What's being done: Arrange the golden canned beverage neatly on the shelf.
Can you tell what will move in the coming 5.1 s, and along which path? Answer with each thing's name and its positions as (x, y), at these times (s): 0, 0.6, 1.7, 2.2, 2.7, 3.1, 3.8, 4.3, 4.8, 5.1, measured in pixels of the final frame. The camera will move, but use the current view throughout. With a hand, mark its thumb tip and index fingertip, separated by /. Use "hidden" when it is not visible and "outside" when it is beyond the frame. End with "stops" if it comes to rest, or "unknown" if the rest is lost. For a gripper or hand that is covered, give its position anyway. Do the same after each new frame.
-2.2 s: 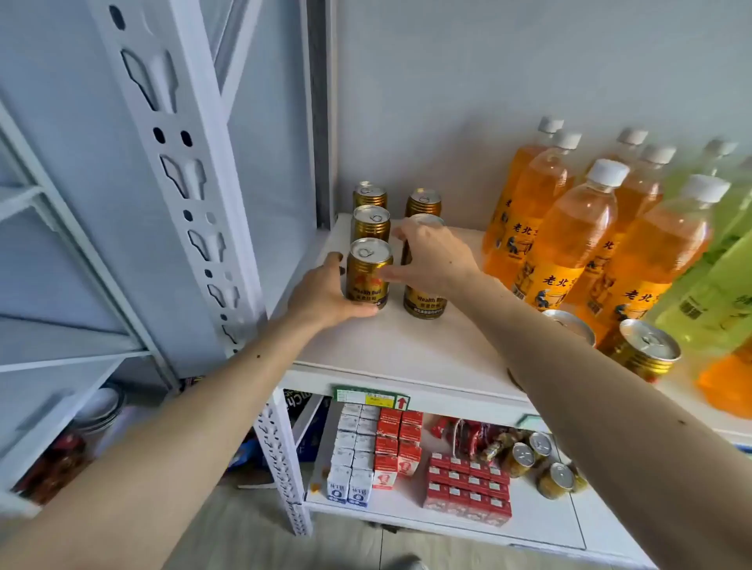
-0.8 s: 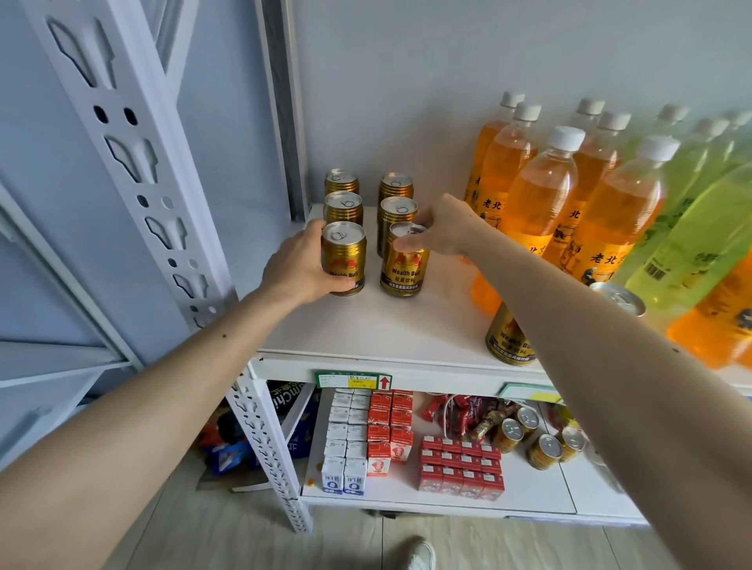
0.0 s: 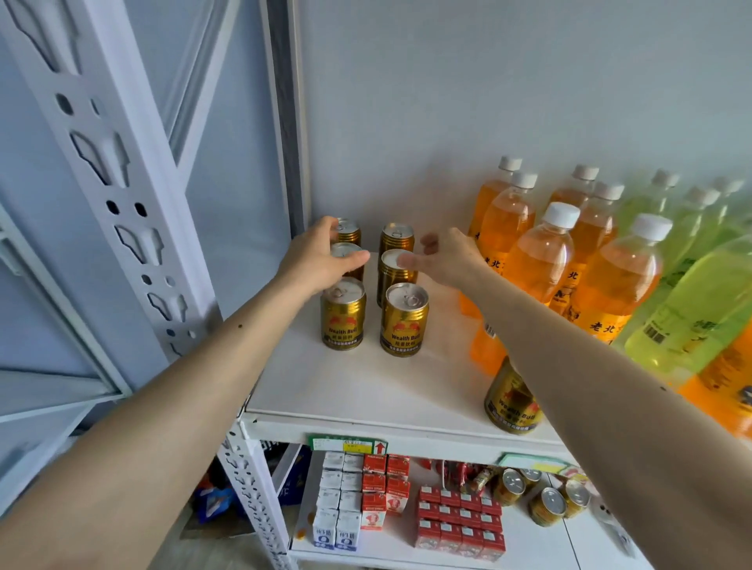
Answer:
golden drink can: (347, 261) (346, 264) (351, 241) (348, 264) stops
golden drink can: (396, 269) (396, 271) (403, 246) (398, 270) stops
golden drink can: (347, 233) (347, 233) (347, 233) (347, 233) (347, 233) (345, 236) (343, 231) (346, 214) (345, 233) (345, 234)
golden drink can: (397, 239) (397, 239) (397, 239) (397, 239) (397, 239) (395, 241) (399, 234) (406, 209) (397, 235) (394, 239)
left hand: (371, 252)/(339, 220) (354, 281)/(346, 256) (364, 249)/(347, 225) (362, 276)/(342, 246) (372, 241)/(337, 229) (364, 225)/(336, 211) (360, 231)/(340, 215) (362, 199)/(342, 191) (361, 242)/(346, 216) (360, 241)/(344, 215)
right hand: (397, 254)/(419, 248) (385, 287)/(400, 260) (387, 245)/(409, 229) (385, 280)/(407, 259) (379, 242)/(409, 235) (380, 230)/(404, 213) (385, 231)/(409, 217) (390, 192)/(415, 189) (380, 238)/(403, 218) (378, 246)/(401, 225)

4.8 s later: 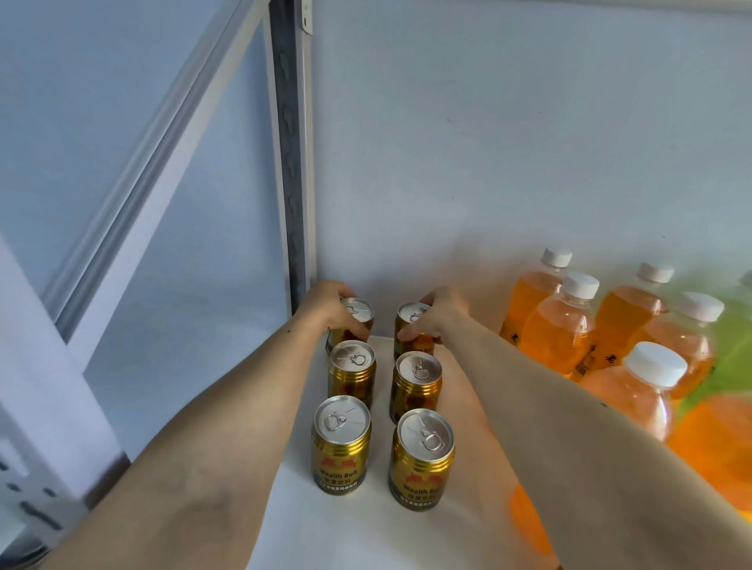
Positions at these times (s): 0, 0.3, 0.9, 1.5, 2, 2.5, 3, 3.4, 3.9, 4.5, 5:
golden drink can: outside outside outside outside outside outside outside outside outside (313, 541) (312, 558)
golden drink can: hidden hidden hidden outside outside outside outside outside outside (413, 555) (412, 565)
left hand: (370, 336)/(354, 300) (369, 334)/(352, 299) (370, 300)/(351, 268) (411, 314)/(405, 282) outside/(574, 516) outside outside outside outside outside/(296, 540) outside/(270, 569)
right hand: (393, 333)/(421, 306) (390, 342)/(418, 313) (412, 316)/(430, 292) (517, 323)/(494, 280) outside outside outside outside outside outside/(427, 551) outside

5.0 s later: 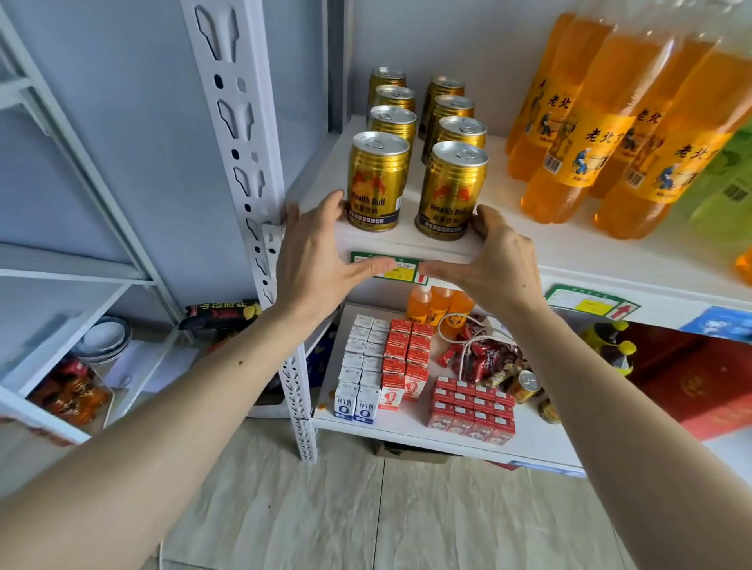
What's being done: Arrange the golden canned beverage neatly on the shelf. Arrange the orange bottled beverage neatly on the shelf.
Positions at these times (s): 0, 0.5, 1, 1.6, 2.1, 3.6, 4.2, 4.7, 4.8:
orange soda bottle: (595, 118) (595, 118) (595, 118) (595, 118) (602, 96) (601, 110) stops
orange soda bottle: (684, 135) (684, 135) (684, 135) (684, 135) (684, 135) (684, 135) (693, 127) (709, 117) (706, 123)
left hand: (399, 260)/(344, 198) (559, 290)/(539, 257) (572, 287)/(563, 253) (581, 219)/(523, 176) (602, 199)/(554, 182) (591, 185)/(544, 171) (675, 218)/(623, 178) (692, 205)/(647, 172) (685, 211)/(637, 176)
right hand: (413, 265)/(467, 215) (621, 314)/(664, 256) (632, 304)/(654, 269) (630, 118)/(686, 62) (604, 42)/(644, 19) (731, 22)/outside (718, 74)/(735, 65) (739, 43)/outside (735, 55)/outside

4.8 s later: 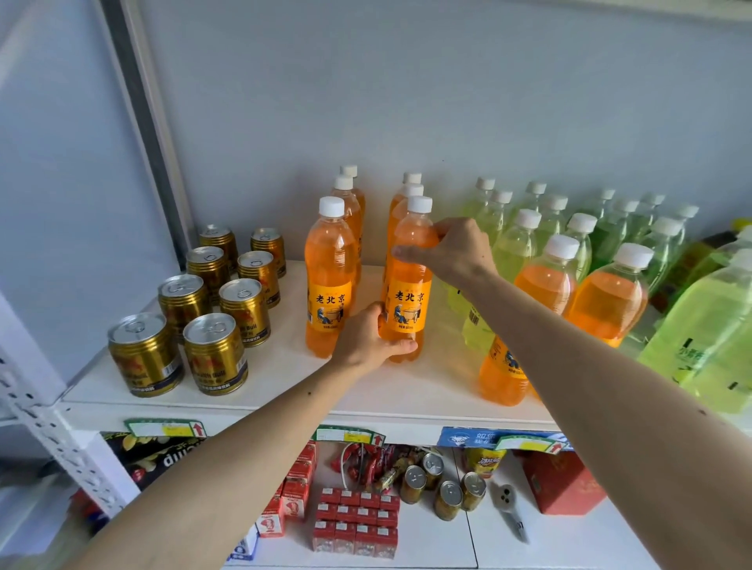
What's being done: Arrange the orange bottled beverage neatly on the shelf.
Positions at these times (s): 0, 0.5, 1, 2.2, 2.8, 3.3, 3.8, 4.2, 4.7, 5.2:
orange soda bottle: (347, 207) (347, 207) (347, 207) (341, 216) (328, 189) (336, 233) (335, 237) (339, 226) stops
orange soda bottle: (354, 192) (354, 192) (354, 192) (354, 192) (354, 192) (354, 192) (354, 192) (354, 192) (335, 194) (322, 170)
left hand: (418, 344)/(394, 312) (404, 359)/(379, 325) (336, 312)/(322, 292) (325, 237)/(333, 212) (324, 193)/(331, 182) (310, 227)/(316, 208) (314, 223)/(317, 205) (317, 218)/(319, 201) (317, 211)/(318, 190) (315, 215)/(316, 189)
right hand: (393, 247)/(423, 251) (386, 265)/(422, 239) (368, 163)/(416, 147) (330, 168)/(345, 168) (321, 110)/(333, 120) (334, 190)/(345, 187) (329, 178)/(345, 188) (324, 170)/(357, 175) (329, 146)/(349, 149) (318, 98)/(332, 109)

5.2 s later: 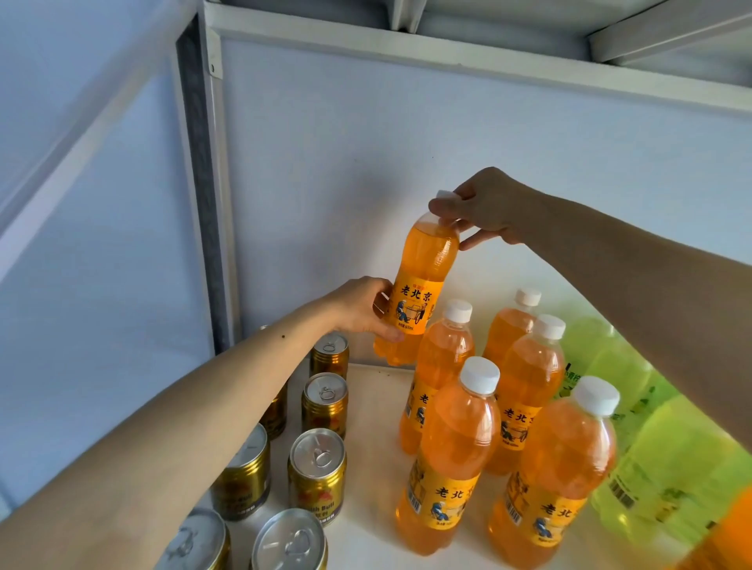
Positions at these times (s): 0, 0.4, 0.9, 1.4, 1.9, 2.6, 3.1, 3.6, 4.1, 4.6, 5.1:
orange soda bottle: (417, 282) (424, 305) (426, 324) (428, 308) stops
orange soda bottle: (509, 333) (509, 333) (509, 333) (509, 333) (517, 341) (526, 276) (518, 307) (502, 340) stops
orange soda bottle: (526, 385) (526, 385) (526, 385) (526, 385) (526, 385) (526, 385) (526, 385) (526, 385) (526, 385) (521, 384) (552, 310)
left hand: (406, 338)/(401, 298) (396, 339)/(393, 301) (387, 344)/(391, 311) (420, 303)/(419, 271) (474, 275)/(472, 244) (534, 260)/(515, 228) (502, 278)/(499, 239) (481, 285)/(481, 247) (490, 285)/(488, 246) (507, 306)/(507, 262) (557, 328)/(554, 257)
right hand: (429, 206)/(440, 215) (427, 249)/(445, 250) (429, 288)/(450, 288) (477, 261)/(493, 254) (509, 309)/(530, 308) (537, 201)/(536, 206) (518, 253)/(530, 256) (506, 302)/(520, 303) (541, 271)/(549, 289) (532, 351)/(545, 343) (595, 235)/(585, 226)

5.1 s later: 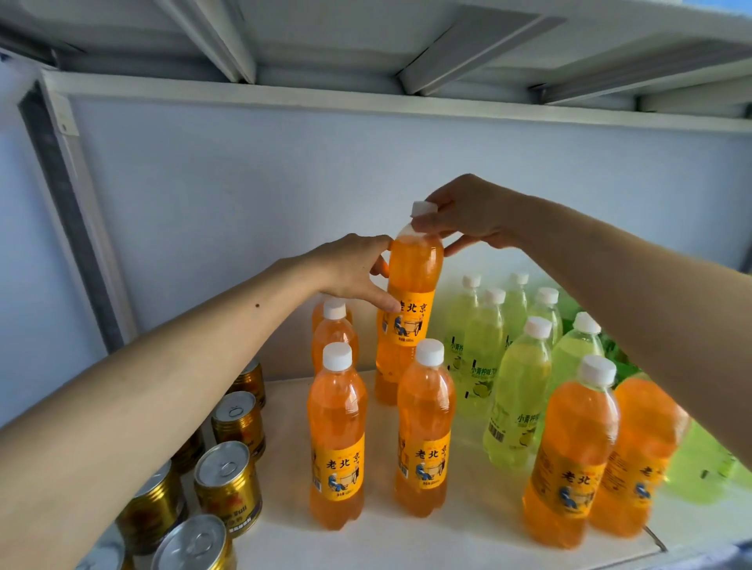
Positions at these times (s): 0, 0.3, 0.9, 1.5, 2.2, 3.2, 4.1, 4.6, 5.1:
orange soda bottle: (410, 294) (408, 289) (408, 346) (404, 356) (406, 343) stops
orange soda bottle: (572, 455) (572, 455) (572, 455) (572, 455) (572, 455) (572, 455) (560, 432) (525, 448) (357, 497)
orange soda bottle: (640, 452) (640, 452) (640, 452) (640, 452) (640, 452) (640, 452) (693, 467) (676, 474) (503, 493)
left hand: (403, 306)/(400, 250) (404, 295)/(393, 242) (381, 296)/(377, 267) (381, 302)/(376, 272) (445, 356)/(427, 303) outside/(529, 480) (600, 513)/(541, 481) (564, 536)/(513, 500) outside/(346, 554)
right hand: (415, 228)/(414, 222) (408, 220)/(409, 212) (402, 316)/(412, 305) (397, 323)/(410, 312) (473, 319)/(476, 298) (668, 533)/(711, 514) (602, 507)/(618, 455) (585, 521)/(589, 471) (447, 554)/(469, 501)

